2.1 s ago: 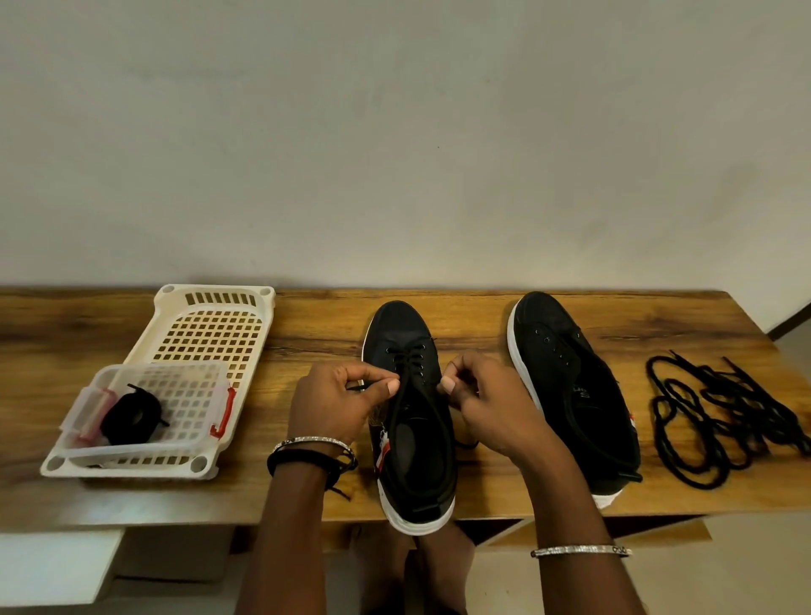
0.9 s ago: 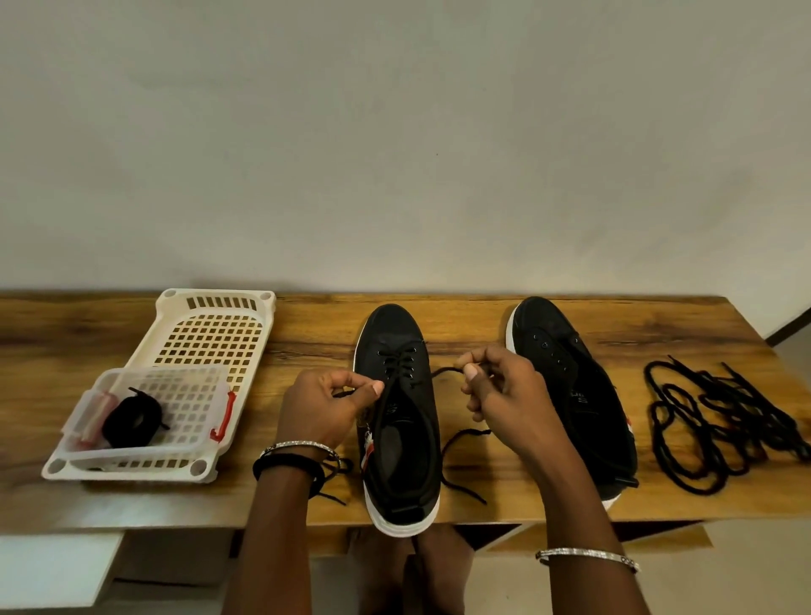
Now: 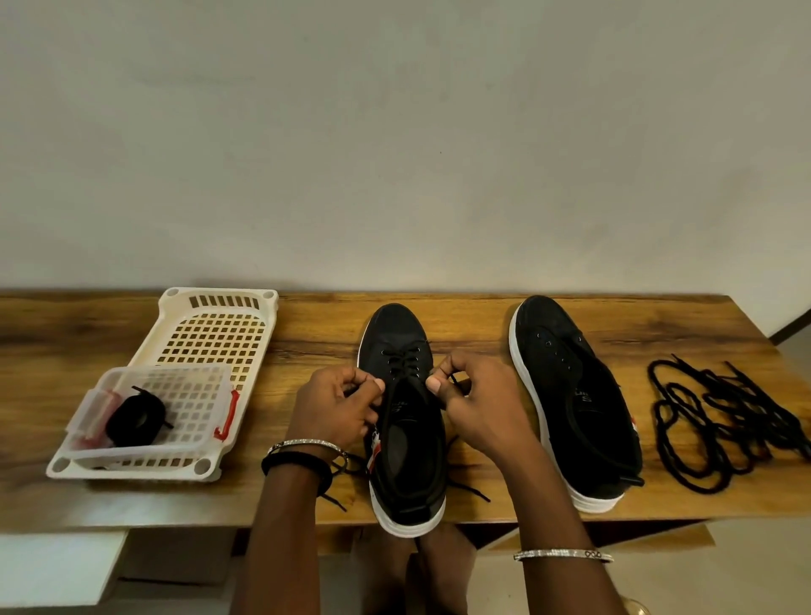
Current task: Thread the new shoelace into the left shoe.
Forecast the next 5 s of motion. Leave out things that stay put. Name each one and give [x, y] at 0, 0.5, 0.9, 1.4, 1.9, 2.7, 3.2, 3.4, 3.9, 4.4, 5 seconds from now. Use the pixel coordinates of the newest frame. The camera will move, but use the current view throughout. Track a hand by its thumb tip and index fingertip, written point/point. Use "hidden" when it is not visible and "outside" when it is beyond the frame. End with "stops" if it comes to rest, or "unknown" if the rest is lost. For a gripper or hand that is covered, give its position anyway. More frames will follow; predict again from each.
black shoelace (threaded): [403, 368] [403, 368] [404, 367] [403, 370] [402, 369] [450, 279] [466, 261] [475, 303] [506, 431] [472, 366] [444, 374]
left hand: [376, 379]/[378, 392] [377, 377]/[379, 395] [391, 385]/[391, 378] [382, 379]/[377, 397] [340, 317]/[363, 334] [326, 31]/[401, 17] outside outside [462, 227]/[392, 186] [419, 309]/[407, 312] [417, 364]/[424, 356]
right hand: [427, 377]/[433, 386] [427, 379]/[436, 386] [424, 378]/[430, 390] [424, 382]/[435, 406] [477, 306]/[454, 322] [527, 1]/[471, 22] outside [501, 6]/[529, 2] [499, 214]/[463, 201] [467, 289]/[444, 314] [428, 338]/[429, 360]

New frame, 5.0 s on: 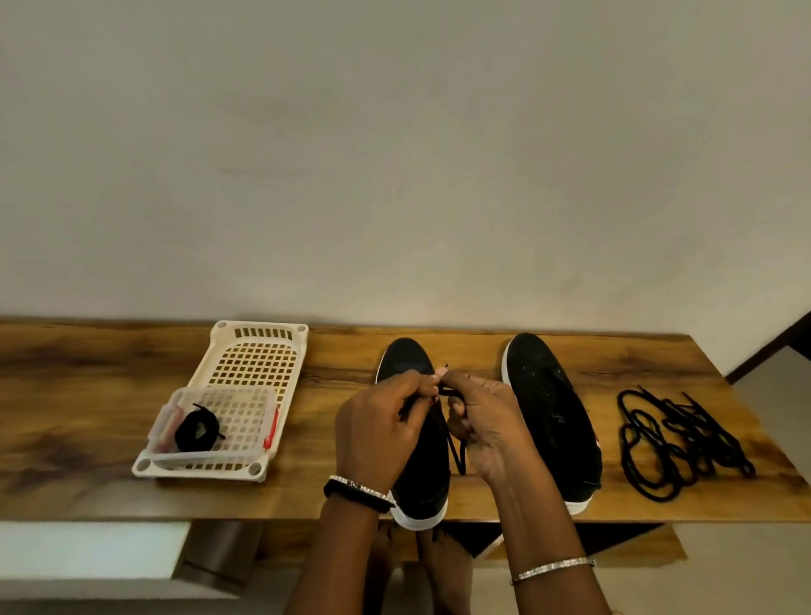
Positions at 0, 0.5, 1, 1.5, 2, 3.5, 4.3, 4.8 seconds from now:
black shoelace (threaded): [449, 399] [456, 376] [450, 282] [437, 264] [431, 300] [417, 399] [418, 406] [417, 397]
left hand: [430, 392]/[434, 386] [442, 370]/[449, 355] [412, 271]/[431, 257] [431, 236]/[429, 256] [348, 211]/[365, 239] [393, 383]/[394, 404] [381, 402]/[394, 418] [409, 394]/[405, 401]
right hand: [437, 372]/[438, 388] [451, 350]/[447, 367] [454, 245]/[463, 273] [435, 272]/[424, 290] [541, 237]/[552, 256] [442, 400]/[446, 410] [450, 412]/[453, 418] [425, 404]/[426, 403]

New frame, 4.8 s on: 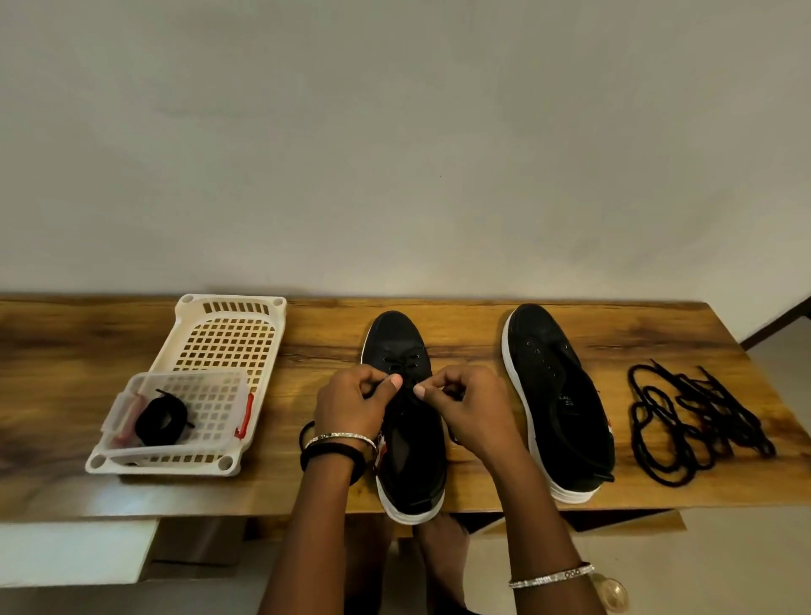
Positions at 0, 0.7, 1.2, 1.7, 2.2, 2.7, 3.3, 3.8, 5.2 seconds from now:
black shoelace (threaded): [407, 380] [408, 386] [411, 392] [414, 385] [421, 379] [416, 376] [419, 374] [423, 368] [422, 385]
left hand: [398, 377]/[394, 384] [391, 381]/[388, 390] [378, 367]/[385, 391] [392, 350]/[409, 367] [403, 341]/[417, 356] [398, 352]/[416, 361] [411, 359]/[385, 354] [415, 367]/[418, 360] [421, 378]/[430, 358]
right hand: [416, 388]/[418, 387] [430, 389]/[433, 397] [439, 394]/[441, 419] [450, 344]/[433, 361] [433, 346]/[415, 350] [438, 350]/[423, 354] [425, 362]/[430, 355] stops

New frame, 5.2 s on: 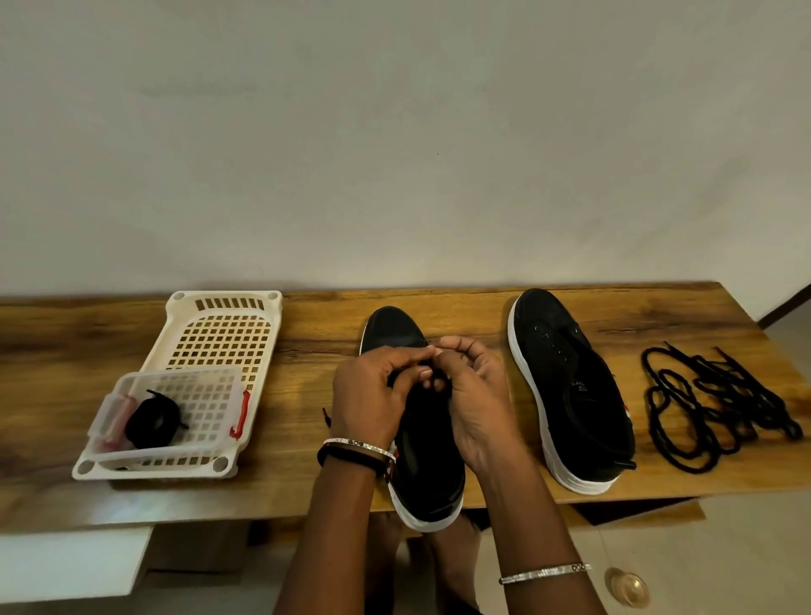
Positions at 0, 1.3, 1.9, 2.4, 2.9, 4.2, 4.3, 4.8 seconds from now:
black sneaker with white sole: [418, 418] [418, 418] [393, 411] [408, 420] stops
black shoelace (threaded): [424, 374] [399, 370] [373, 395] [385, 389] [390, 388] [401, 369] [399, 369] [409, 382]
left hand: [424, 367]/[432, 345] [382, 345]/[400, 353] [329, 359]/[346, 366] [355, 352]/[372, 361] [357, 343]/[373, 354] [363, 331]/[380, 350] [373, 328]/[390, 347] [367, 336]/[385, 355]
right hand: [432, 353]/[438, 342] [420, 363]/[418, 363] [519, 360]/[510, 368] [398, 410]/[423, 404] [426, 387]/[429, 394] [430, 339]/[424, 360] [428, 338]/[420, 362] [443, 347]/[438, 366]

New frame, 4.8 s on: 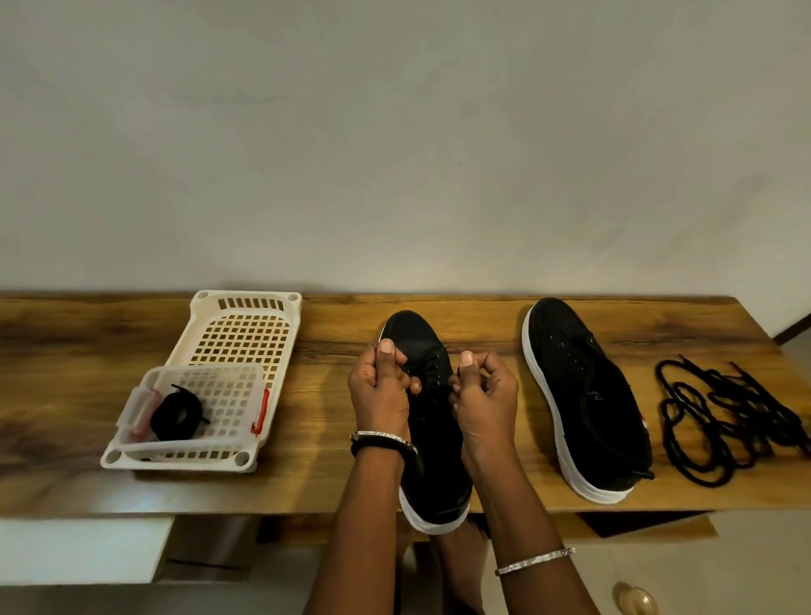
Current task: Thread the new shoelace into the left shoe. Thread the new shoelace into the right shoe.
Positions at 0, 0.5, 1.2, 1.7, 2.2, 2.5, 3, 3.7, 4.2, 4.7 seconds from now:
black sneaker with white sole: [428, 421] [428, 421] [428, 421] [428, 421] [428, 421] [428, 421] [424, 423] [386, 386] stops
black shoelace (threaded): [432, 383] [430, 371] [433, 377] [433, 390] [430, 391] [425, 400] [395, 368] stops
left hand: [387, 339]/[404, 358] [389, 336]/[407, 356] [398, 340]/[414, 363] [421, 395]/[412, 382] [393, 370]/[407, 360] [392, 379]/[402, 403] [422, 452]/[408, 437] [332, 418]/[341, 418] [94, 421]/[108, 416] [126, 429]/[129, 419]
right hand: [460, 351]/[455, 370] [461, 348]/[453, 363] [464, 353]/[462, 368] [462, 398]/[451, 383] [459, 382]/[454, 379] [460, 427]/[462, 425] [447, 433]/[455, 427] [403, 394]/[435, 378] [194, 417]/[188, 411] [185, 399]/[204, 387]

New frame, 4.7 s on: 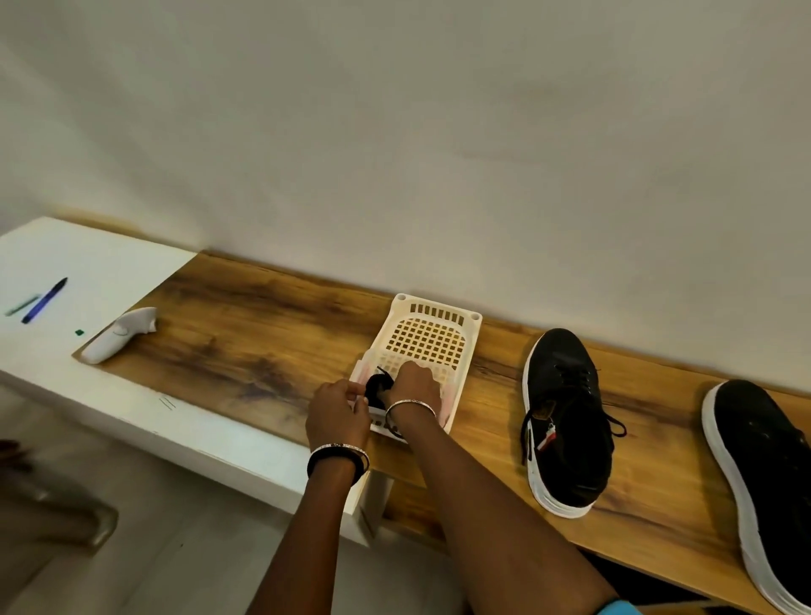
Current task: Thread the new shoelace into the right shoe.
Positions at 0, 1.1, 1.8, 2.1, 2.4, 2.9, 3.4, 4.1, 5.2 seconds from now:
black shoelace: [378, 388] [690, 513] [703, 467] [735, 462] [716, 593] [786, 610] [803, 558] outside [699, 519]
left hand: [360, 393]/[359, 385] [670, 482]/[674, 493] [684, 461]/[667, 450] [601, 403]/[603, 416] [613, 356]/[641, 378] [711, 607]/[695, 522] [662, 484]/[669, 493] outside [700, 450]/[702, 476]
right hand: [389, 381]/[400, 374] [727, 509]/[714, 506] outside outside outside outside outside outside [797, 500]/[801, 504]

